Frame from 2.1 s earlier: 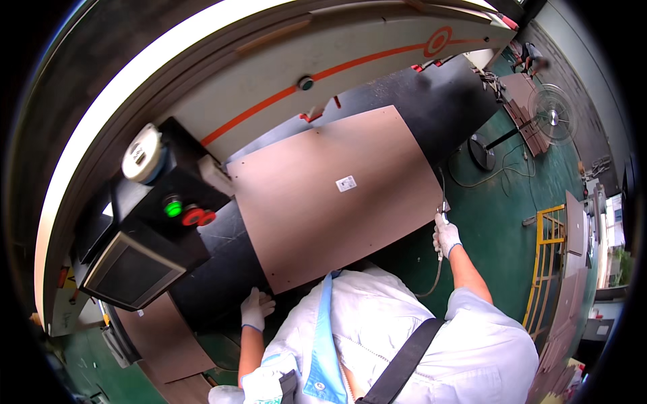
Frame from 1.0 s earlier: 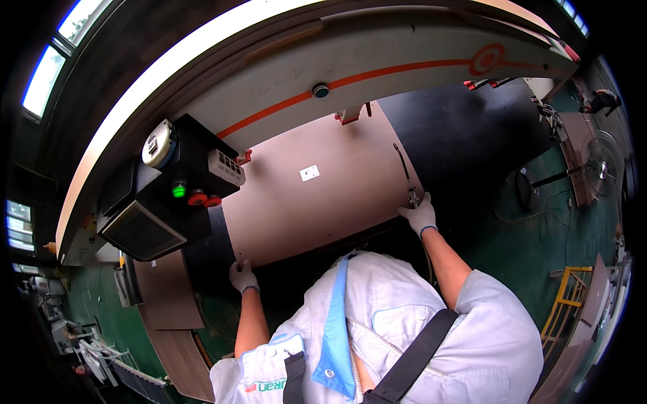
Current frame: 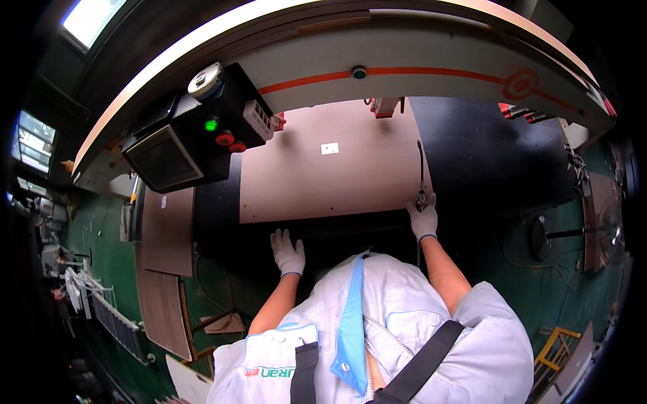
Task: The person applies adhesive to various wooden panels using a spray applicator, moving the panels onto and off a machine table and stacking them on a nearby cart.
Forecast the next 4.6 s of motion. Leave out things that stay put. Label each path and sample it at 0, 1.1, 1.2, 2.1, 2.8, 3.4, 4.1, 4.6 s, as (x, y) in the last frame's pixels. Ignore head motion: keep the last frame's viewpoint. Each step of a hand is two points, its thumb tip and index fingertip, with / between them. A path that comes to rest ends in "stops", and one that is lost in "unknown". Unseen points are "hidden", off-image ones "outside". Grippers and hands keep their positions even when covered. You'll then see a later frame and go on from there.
metal spray gun with long black nozzle: (422, 194) (378, 218) (377, 217) (437, 192) (433, 201) (412, 196) stops
left hand: (299, 241)/(285, 230) (254, 212)/(242, 199) (254, 212)/(241, 199) (263, 220)/(252, 205) (261, 220)/(249, 205) (266, 218)/(255, 202) unknown
right hand: (409, 205)/(433, 196) (375, 238)/(399, 217) (375, 236)/(398, 215) (427, 191)/(430, 191) (417, 208)/(437, 201) (403, 212)/(418, 200) stops

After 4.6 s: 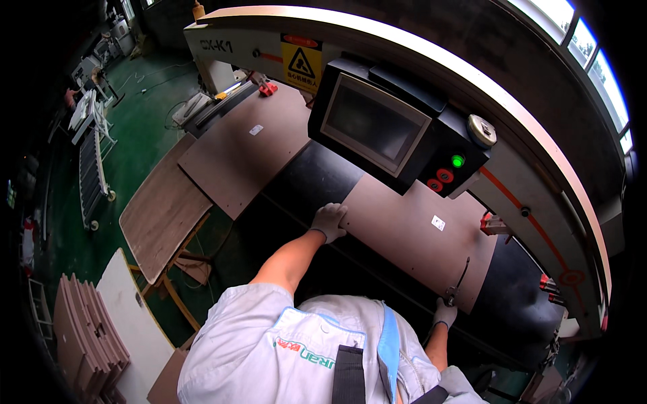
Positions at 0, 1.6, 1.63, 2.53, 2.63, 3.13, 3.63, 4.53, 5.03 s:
brown wooden panel with white label: (246, 144) (246, 144) (246, 144) (252, 143) (250, 143) (201, 202) (205, 209) (262, 134) (271, 125)
metal spray gun with long black nozzle: (451, 295) (421, 274) (431, 274) (447, 281) (375, 272) (285, 222) (271, 230) (297, 224) (296, 231)
left hand: (344, 231)/(345, 209) (289, 288)/(281, 281) (285, 292)/(277, 287) (237, 203)/(254, 207) (231, 205)/(246, 204) (172, 275)/(184, 275) (207, 261)/(211, 262) (259, 199)/(257, 177) (270, 183)/(270, 163)
right hand: (440, 300)/(450, 299) (413, 284)/(408, 293) (423, 282)/(417, 290) (435, 283)/(430, 290) (375, 283)/(381, 290) (278, 233)/(289, 250) (267, 241)/(270, 255) (292, 233)/(295, 244) (290, 238)/(292, 249)

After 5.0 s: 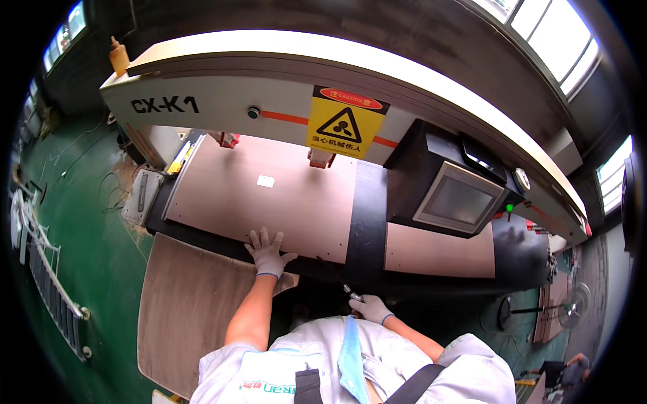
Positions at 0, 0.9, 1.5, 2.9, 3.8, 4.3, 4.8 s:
brown wooden panel with white label: (267, 192) (289, 198) (289, 207) stops
metal spray gun with long black nozzle: (352, 293) (389, 296) (456, 296) (431, 253) (430, 249) (438, 254) (452, 267)
left hand: (295, 257)/(282, 234) (288, 253)/(274, 231) (328, 350)/(316, 346) outside outside outside outside
right hand: (353, 303)/(357, 310) (395, 301)/(401, 303) (452, 301)/(450, 310) (427, 254)/(427, 265) (427, 249)/(427, 258) (433, 256)/(433, 267) (444, 269)/(447, 280)

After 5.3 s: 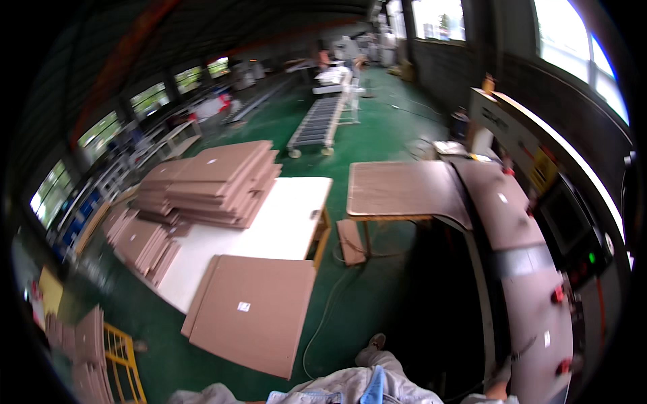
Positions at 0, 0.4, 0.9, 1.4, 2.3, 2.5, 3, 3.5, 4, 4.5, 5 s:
brown wooden panel with white label: (538, 338) (538, 338) (538, 338) (526, 348) (517, 362) (495, 395) outside (501, 366) (500, 366) stops
metal spray gun with long black nozzle: (514, 357) (498, 369) outside outside outside outside outside outside outside outside outside
left hand: (308, 364)/(303, 366) (318, 367)/(310, 365) (469, 298)/(467, 293) (484, 297)/(478, 293) (463, 328)/(451, 326) (429, 378)/(421, 376) (447, 363)/(435, 363) (458, 331)/(445, 333) (502, 195)/(499, 190) (503, 184)/(504, 178) (450, 314)/(442, 319)
right hand: (499, 364)/(489, 369) (494, 365)/(481, 373) outside outside outside outside outside outside outside outside outside

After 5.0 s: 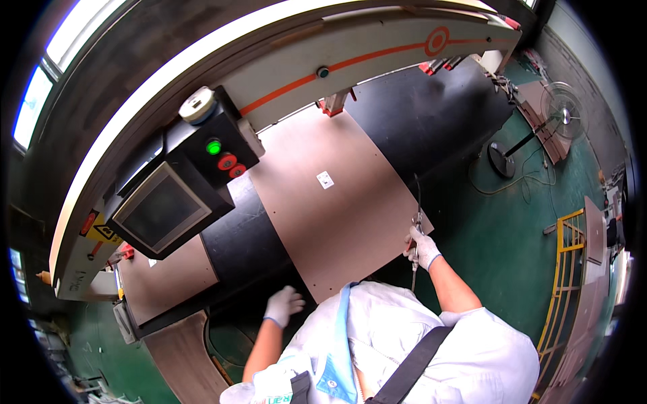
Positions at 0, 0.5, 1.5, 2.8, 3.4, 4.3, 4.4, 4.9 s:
brown wooden panel with white label: (329, 194) (310, 195) (313, 192) stops
metal spray gun with long black nozzle: (418, 222) (397, 216) (386, 256) (383, 246) (383, 251) (390, 248) (390, 241) (376, 259)
left hand: (284, 291)/(291, 293) (299, 287)/(307, 293) (342, 266)/(334, 253) (343, 262)/(336, 248) stops
right hand: (409, 226)/(405, 240) (394, 226)/(392, 239) (395, 263)/(400, 257) (398, 253)/(412, 239) (399, 254)/(413, 238) (402, 252)/(415, 240) (399, 248)/(410, 237) (388, 263)/(394, 254)

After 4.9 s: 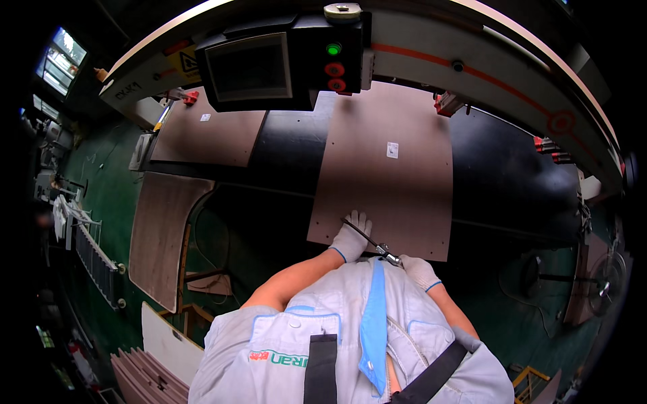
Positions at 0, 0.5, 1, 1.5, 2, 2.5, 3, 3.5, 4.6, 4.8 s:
metal spray gun with long black nozzle: (387, 254) (388, 254) (390, 256) (388, 257) (396, 255) (391, 255) (391, 253) (391, 253) (428, 217) (486, 166)
left hand: (363, 235)/(365, 222) (362, 235)/(365, 221) (362, 235)/(365, 221) (363, 236)/(366, 220) (363, 237)/(367, 220) (363, 235)/(366, 221) (363, 234)/(366, 220) (363, 235)/(366, 221) (362, 246)/(366, 222) (344, 247)/(337, 226)
right hand: (394, 265)/(403, 264) (392, 264)/(403, 264) (392, 264)/(403, 263) (397, 264)/(402, 262) (399, 263)/(404, 263) (394, 263)/(401, 261) (391, 262)/(401, 260) (390, 263)/(400, 260) (425, 230)/(432, 235) (479, 179)/(484, 188)

